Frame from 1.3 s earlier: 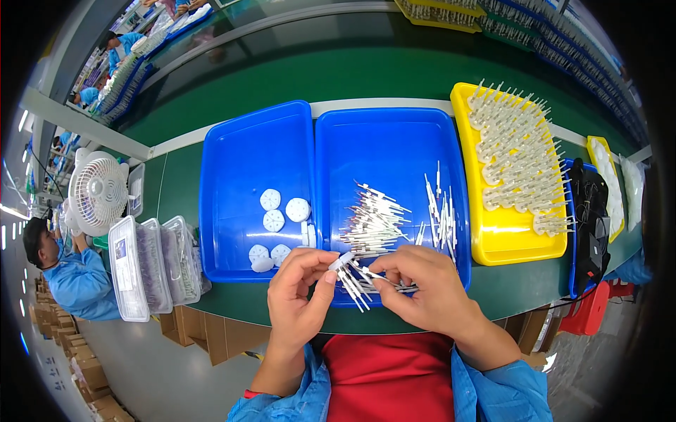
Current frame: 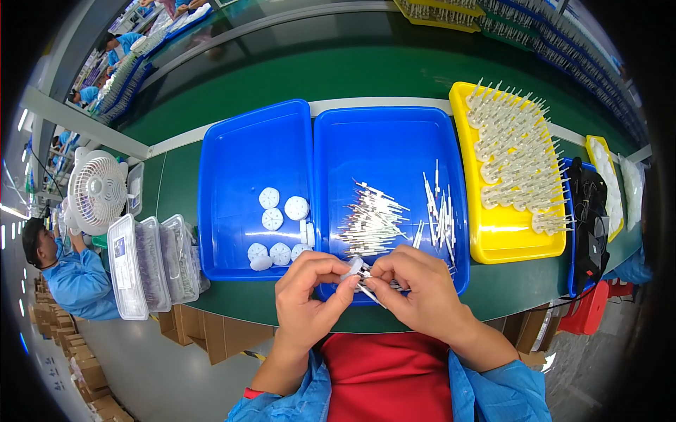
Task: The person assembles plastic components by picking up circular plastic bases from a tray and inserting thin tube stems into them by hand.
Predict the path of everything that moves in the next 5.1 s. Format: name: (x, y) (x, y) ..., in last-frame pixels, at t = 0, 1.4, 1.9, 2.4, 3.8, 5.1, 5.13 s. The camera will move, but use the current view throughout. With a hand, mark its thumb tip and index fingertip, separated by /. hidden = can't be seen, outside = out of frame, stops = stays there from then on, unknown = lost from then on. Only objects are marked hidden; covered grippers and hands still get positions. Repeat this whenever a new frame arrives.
white round plastic base: (353, 268) (352, 269) (358, 269) (462, 255) (522, 222) stops
white round plastic base: (258, 252) (258, 252) (258, 252) (258, 252) (333, 254) (355, 267) (356, 269)
left hand: (351, 279)/(343, 265) (350, 286)/(350, 266) (357, 288)/(349, 281) (320, 272)/(298, 240) (328, 270)/(328, 246) (350, 281)/(345, 267) (351, 282)/(345, 268)
right hand: (368, 285)/(378, 277) (364, 289)/(369, 277) (372, 289)/(375, 276) (461, 267)/(470, 237) (365, 284)/(370, 272) (367, 291)/(374, 286) (368, 291)/(375, 288)

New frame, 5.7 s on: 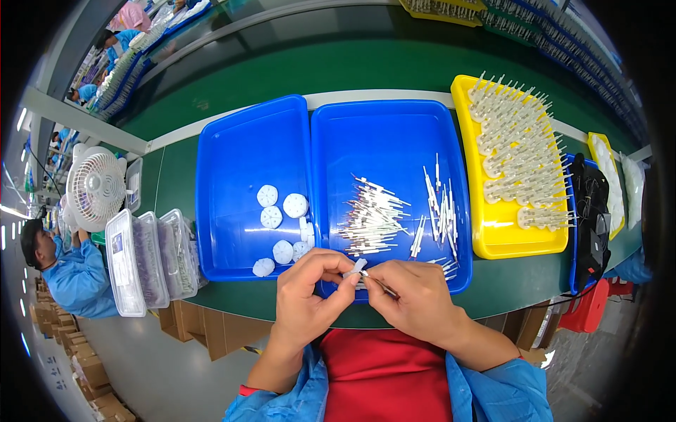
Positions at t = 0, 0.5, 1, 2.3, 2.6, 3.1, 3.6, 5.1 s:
white round plastic base: (357, 268) (355, 263) (337, 256) (346, 258) (348, 259) (351, 267) (351, 262) (336, 250)
thin white tube stem: (365, 274) (363, 276) (345, 285) (355, 285) (362, 285) (366, 297) hidden (336, 277)
left hand: (356, 277)/(349, 265) (351, 282)/(353, 257) (327, 263)/(324, 253) (337, 271)/(336, 251) (342, 274)/(342, 256) (348, 275)/(342, 263) (353, 275)/(346, 263) (324, 259)/(320, 238)
right hand: (367, 286)/(374, 281) (365, 284)/(368, 275) (381, 271)/(384, 262) (383, 280)/(371, 267) (374, 279)/(372, 269) (363, 287)/(372, 282) (362, 285)/(371, 280) (378, 265)/(383, 257)

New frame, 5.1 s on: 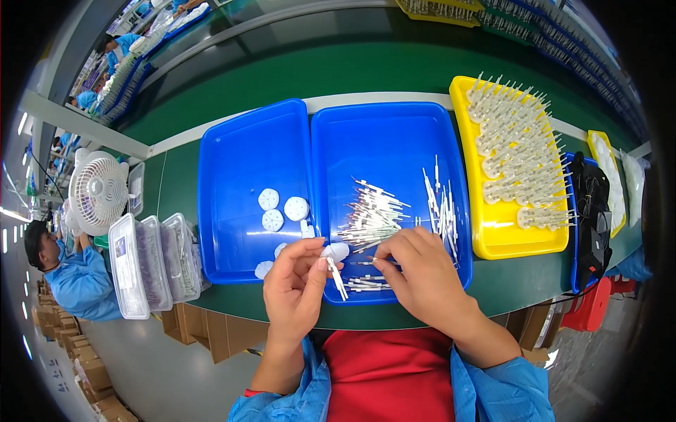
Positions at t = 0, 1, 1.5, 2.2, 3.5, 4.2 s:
white round plastic base: (336, 252) (347, 261) (350, 267) (343, 265) (347, 259) (351, 269)
thin white tube stem: (374, 263) (365, 271) (362, 274) (356, 276) hidden hidden
left hand: (324, 261)/(321, 240) (340, 276)/(338, 259) (344, 276)/(340, 267) (342, 281)/(339, 260) (335, 273)/(336, 251) (348, 276)/(341, 265)
right hand: (379, 267)/(383, 259) (365, 280)/(370, 274) (362, 284)/(373, 285) (359, 286)/(362, 276) (374, 276)/(376, 270) (366, 289)/(374, 284)

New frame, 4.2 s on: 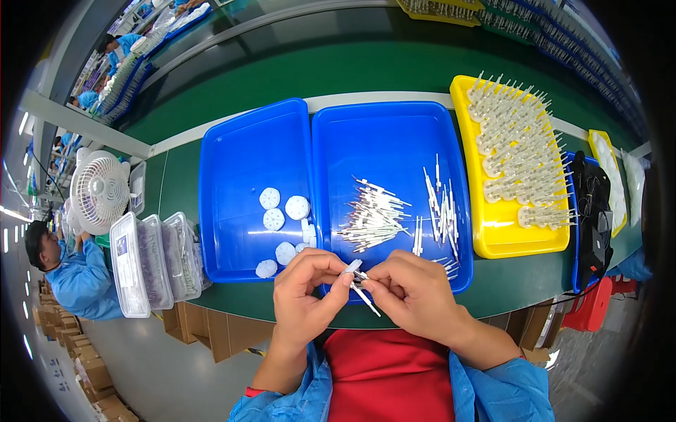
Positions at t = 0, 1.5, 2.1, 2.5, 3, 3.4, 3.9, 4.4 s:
white round plastic base: (352, 268) (351, 268) (335, 252) (335, 253) (342, 259) (345, 260) (349, 259) (353, 262)
left hand: (349, 275)/(342, 264) (348, 282)/(344, 265) (325, 265)/(319, 253) (324, 265)/(322, 243) (329, 269)/(330, 252) (334, 272)/(336, 255) (342, 273)/(340, 253) (344, 277)/(343, 260)
right hand: (367, 287)/(375, 283) (364, 289)/(367, 277) (388, 266)/(388, 253) (384, 266)/(387, 255) (379, 271)/(378, 260) (386, 271)/(384, 263) (378, 274)/(378, 265) (370, 279)/(376, 270)

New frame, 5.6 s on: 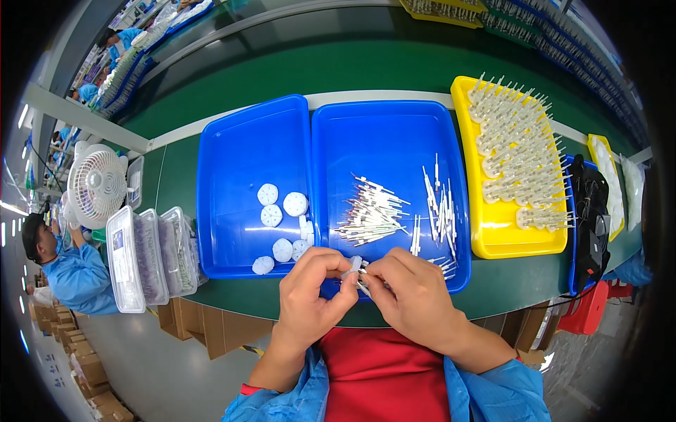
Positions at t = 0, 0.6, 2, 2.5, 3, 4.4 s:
white round plastic base: (353, 267) (350, 263) (533, 234) (501, 229) stops
white round plastic base: (304, 226) (304, 226) (304, 226) (304, 226) (301, 226) (351, 249)
right hand: (366, 280)/(375, 278) (364, 284)/(366, 271) (540, 238)/(542, 232) (517, 218)/(521, 199) (384, 277)/(384, 266) (372, 275)/(371, 264)

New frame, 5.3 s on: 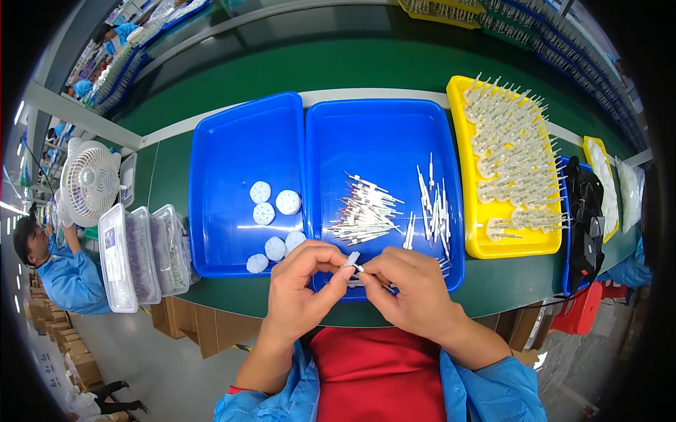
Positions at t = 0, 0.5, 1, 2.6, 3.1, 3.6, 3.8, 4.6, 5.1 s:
white round plastic base: (351, 261) (346, 257) (327, 247) (344, 258) (345, 262) (342, 255) (341, 257) (322, 243) (340, 255)
thin white tube stem: (360, 269) (356, 270) (345, 267) (357, 281) (357, 296) (348, 289) (344, 286) (329, 274) (336, 285)
thin white tube stem: hidden hidden hidden (358, 266) (354, 270) (352, 268) (351, 270) (338, 269) (341, 283)
thin white tube stem: hidden hidden hidden hidden hidden hidden hidden (360, 292) (361, 266)
left hand: (348, 270)/(341, 258) (350, 273)/(337, 256) (330, 259)/(322, 242) (340, 270)/(337, 253) (343, 270)/(336, 260) (340, 270)/(333, 250) (339, 274)/(340, 252) (314, 252)/(310, 243) (325, 263)/(323, 238)
right hand: (363, 279)/(371, 277) (357, 280)/(362, 269) (355, 284)/(360, 269) (361, 277)/(367, 274) (360, 279)/(368, 278) (357, 276)/(361, 267) (357, 278)/(359, 267) (365, 297)/(371, 289) (358, 277)/(364, 262)

